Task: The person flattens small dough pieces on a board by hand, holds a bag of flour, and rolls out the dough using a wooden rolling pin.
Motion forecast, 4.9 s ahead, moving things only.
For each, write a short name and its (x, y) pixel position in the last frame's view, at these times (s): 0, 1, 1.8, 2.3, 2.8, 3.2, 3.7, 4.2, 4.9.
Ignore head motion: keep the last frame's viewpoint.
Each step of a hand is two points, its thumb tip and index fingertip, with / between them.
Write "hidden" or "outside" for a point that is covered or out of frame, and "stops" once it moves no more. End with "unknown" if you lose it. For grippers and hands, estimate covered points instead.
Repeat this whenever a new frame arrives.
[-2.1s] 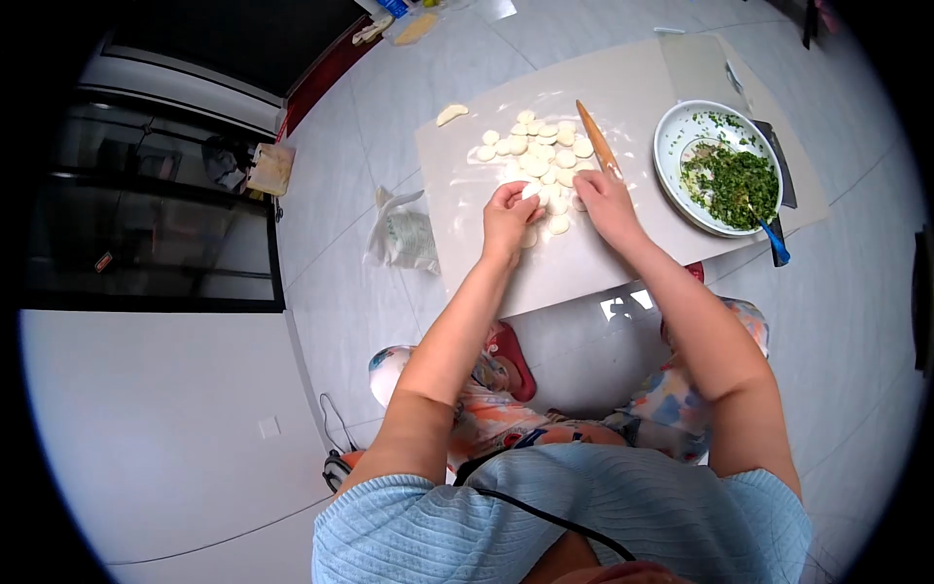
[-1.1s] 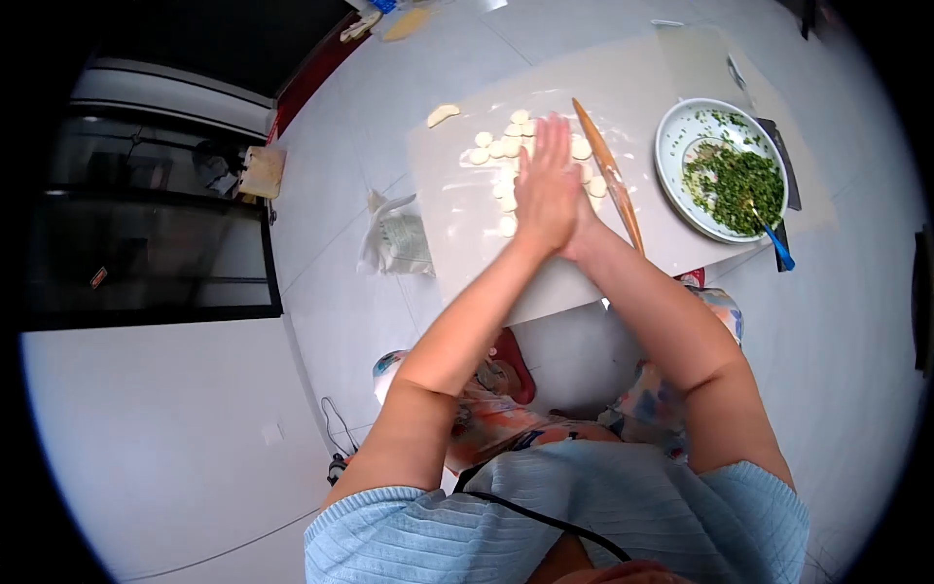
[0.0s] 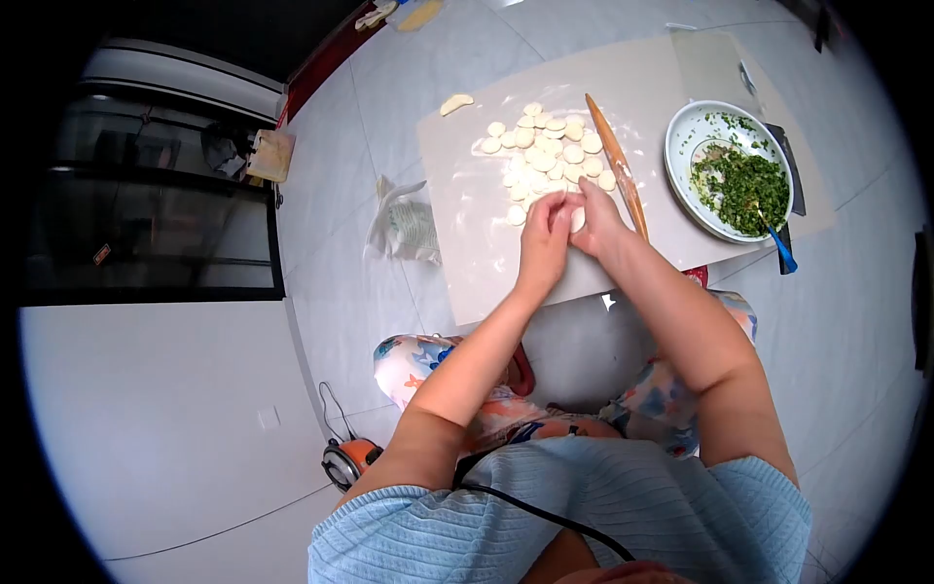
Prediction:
wooden rolling pin: (620, 166) (623, 165) (643, 139) (656, 130) (667, 134) (670, 129) (684, 135) (683, 139) (665, 132)
pile of small dough pieces: (544, 155) (544, 155) (529, 151) (518, 162) (514, 158) (522, 160) stops
left hand: (564, 213)/(560, 195) (613, 209)/(616, 178) (574, 145)/(563, 118) (606, 216)/(607, 185) (582, 177)/(574, 146) (624, 233)/(630, 198) (653, 256)/(655, 213) (565, 235)/(566, 215) (600, 196)/(582, 161)
right hand: (583, 176)/(553, 186) (636, 208)/(642, 188) (648, 172)/(649, 153) (658, 167)/(654, 153) (666, 168)/(662, 151) (667, 164)/(664, 148) (678, 165)/(675, 149) (673, 168)/(672, 146) (663, 166)/(661, 148)

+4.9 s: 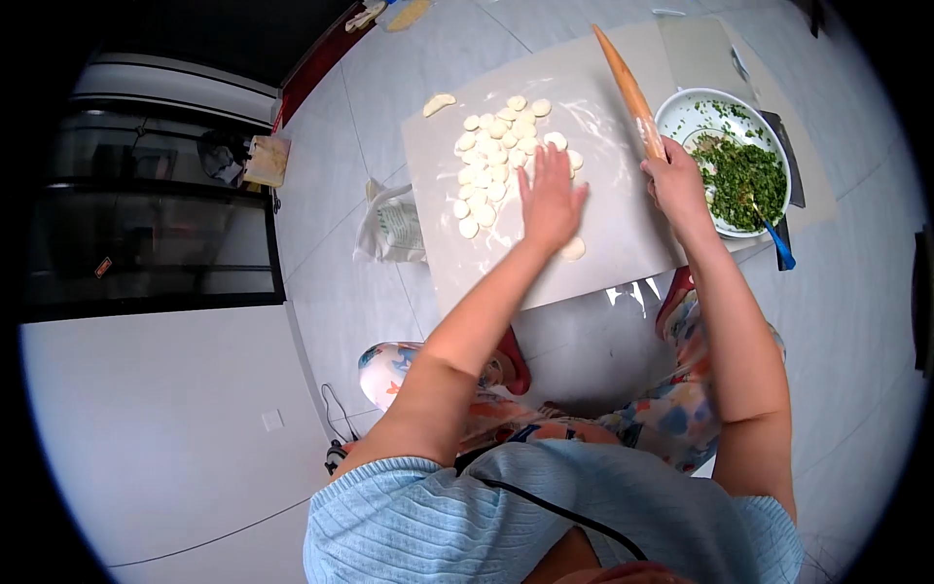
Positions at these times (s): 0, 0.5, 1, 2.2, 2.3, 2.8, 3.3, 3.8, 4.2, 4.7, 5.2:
wooden rolling pin: (645, 124) (641, 129) (642, 130) (642, 141) (634, 153) (559, 254) (548, 253) (551, 254) (557, 262) stops
round dough wrapper: (572, 247) (561, 246) (551, 246) (571, 251) (542, 254) stops
left hand: (584, 193)/(565, 158) (590, 221)/(570, 177) (547, 223)/(541, 212) (571, 280)/(562, 231) (558, 287)/(557, 239) (509, 245)/(486, 215) (503, 253)/(473, 225) (500, 261)/(468, 233) (504, 271)/(471, 240) (494, 270)/(463, 240) (501, 274)/(468, 245)
right hand: (648, 160)/(646, 141) (642, 163)/(643, 146) (641, 159)/(638, 143) (649, 176)/(651, 155) (648, 189)/(648, 165) (602, 250)/(588, 230) (583, 229)/(586, 179) (573, 235)/(577, 185) (580, 239)/(586, 188) (579, 242)/(587, 192) (575, 231)/(582, 181)

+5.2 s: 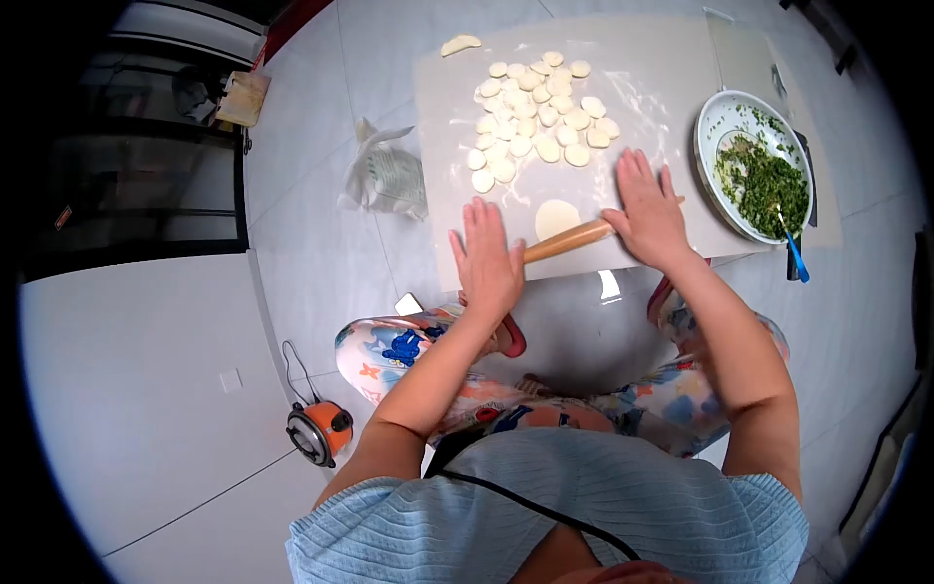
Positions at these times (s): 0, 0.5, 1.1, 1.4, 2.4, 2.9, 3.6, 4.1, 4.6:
wooden rolling pin: (584, 235) (583, 231) (571, 231) (569, 210) (578, 234) (582, 240) (598, 236) (599, 235) (645, 180)
round dough wrapper: (558, 222) (558, 222) (558, 222) (558, 222) (456, 219) (457, 216) (472, 189) (473, 169) (473, 169)
round dough wrapper: hidden hidden hidden hidden hidden hidden hidden (558, 170) (550, 220)
pile of small dough pieces: (534, 114) (534, 114) (534, 114) (534, 114) (534, 114) (542, 112) (570, 111) stops
left hand: (518, 238)/(484, 201) (517, 235)/(486, 199) (509, 238)/(480, 203) (493, 192)/(473, 167) (506, 194)/(485, 170) (503, 163)/(475, 140) (492, 193)/(458, 170) (552, 182)/(551, 164) (551, 216)/(548, 195)
right hand: (608, 204)/(624, 154) (617, 201)/(632, 152) (604, 201)/(617, 150) (609, 203)/(620, 155) (614, 221)/(605, 213) (627, 224)/(616, 217) (640, 227)/(630, 218) (634, 239)/(631, 232) (678, 211)/(681, 207)

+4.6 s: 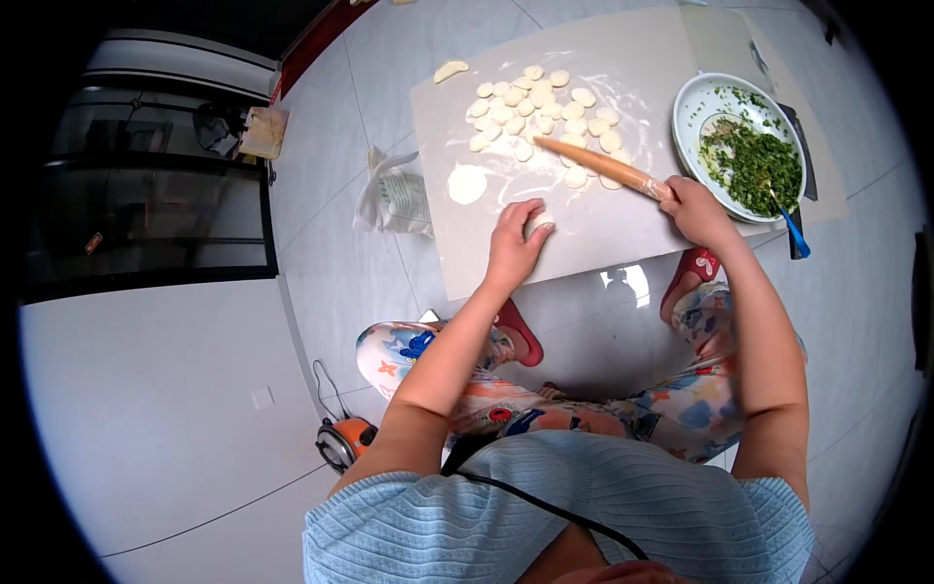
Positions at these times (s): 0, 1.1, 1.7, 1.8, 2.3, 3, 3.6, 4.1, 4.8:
wooden rolling pin: (628, 175) (600, 151) (553, 149) (551, 151) (590, 115) (589, 171) (594, 221) (596, 232) hidden
round dough wrapper: (540, 223) (510, 211) (560, 199) (559, 200) (542, 161) (572, 213) stops
left hand: (540, 220)/(536, 200) (493, 162)/(507, 159) (513, 139)/(545, 138) (523, 140)/(553, 144) (538, 170)/(533, 157) (522, 216)/(504, 177) unknown
right hand: (663, 201)/(667, 196) (636, 191)/(641, 182) (560, 195)/(566, 198) (559, 194)/(565, 195) (585, 157)/(588, 163) (633, 203)/(641, 193) (632, 220)/(649, 171) (624, 224)/(638, 171) unknown

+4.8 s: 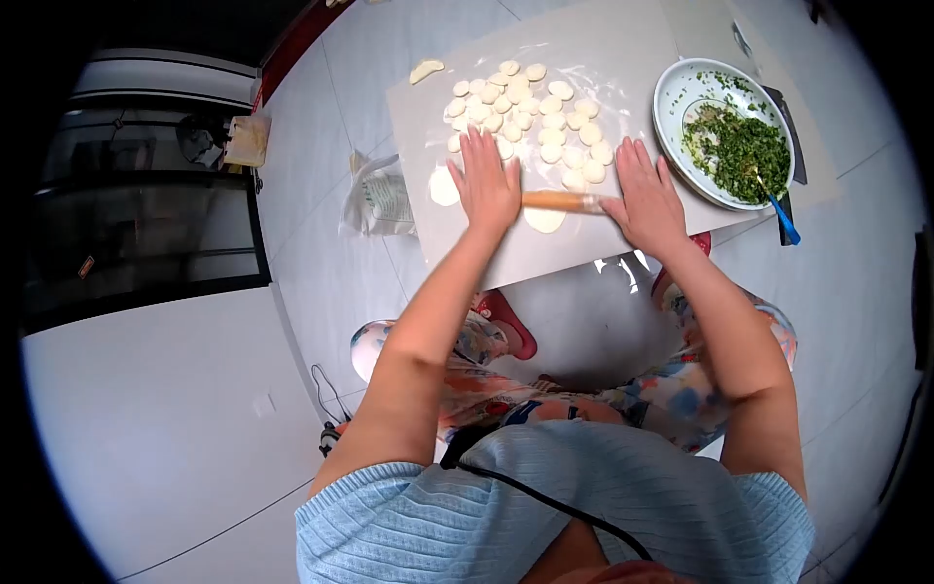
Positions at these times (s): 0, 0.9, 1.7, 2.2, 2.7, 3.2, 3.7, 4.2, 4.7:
wooden rolling pin: hidden (564, 210) (561, 192) (578, 222) (581, 226) (563, 200) (587, 205) (574, 216) (582, 212)

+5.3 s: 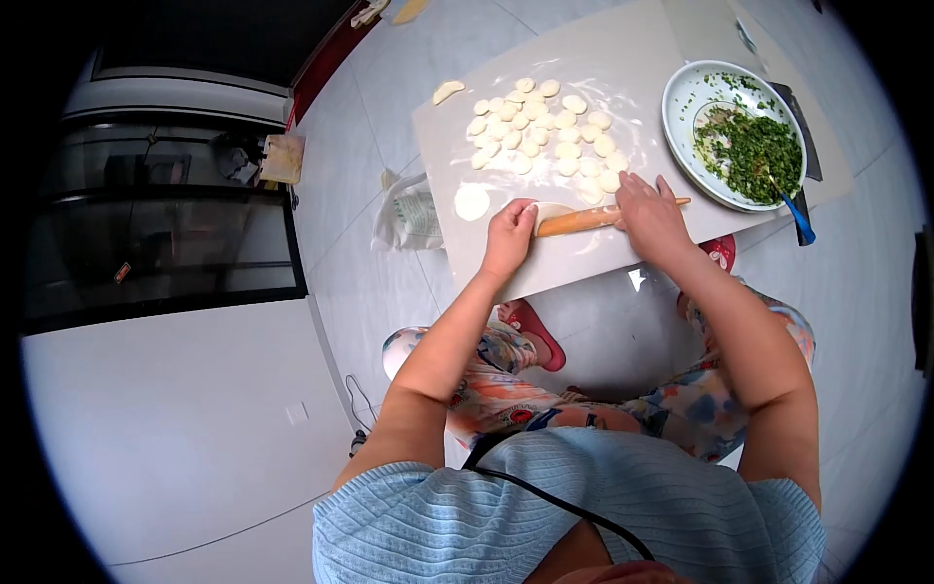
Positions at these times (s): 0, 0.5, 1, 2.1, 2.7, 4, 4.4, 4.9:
wooden rolling pin: (593, 219) (599, 225) (604, 236) (593, 213) (595, 226) (605, 248) (586, 213) (591, 213)
round dough wrapper: (552, 212) (475, 203) stops
left hand: (536, 210)/(539, 208) (468, 185)/(465, 178) (561, 242)/(569, 215) (553, 175)/(525, 143) (557, 201)/(548, 174) (560, 269)/(556, 225) (536, 179)/(506, 151) (539, 179)/(509, 149)
right hand: (626, 217)/(623, 201) (636, 217)/(623, 207) (643, 228)/(638, 217) (623, 216)/(641, 169) (627, 233)/(623, 190) (633, 244)/(625, 232) (622, 214)/(636, 169) (633, 212)/(653, 167)

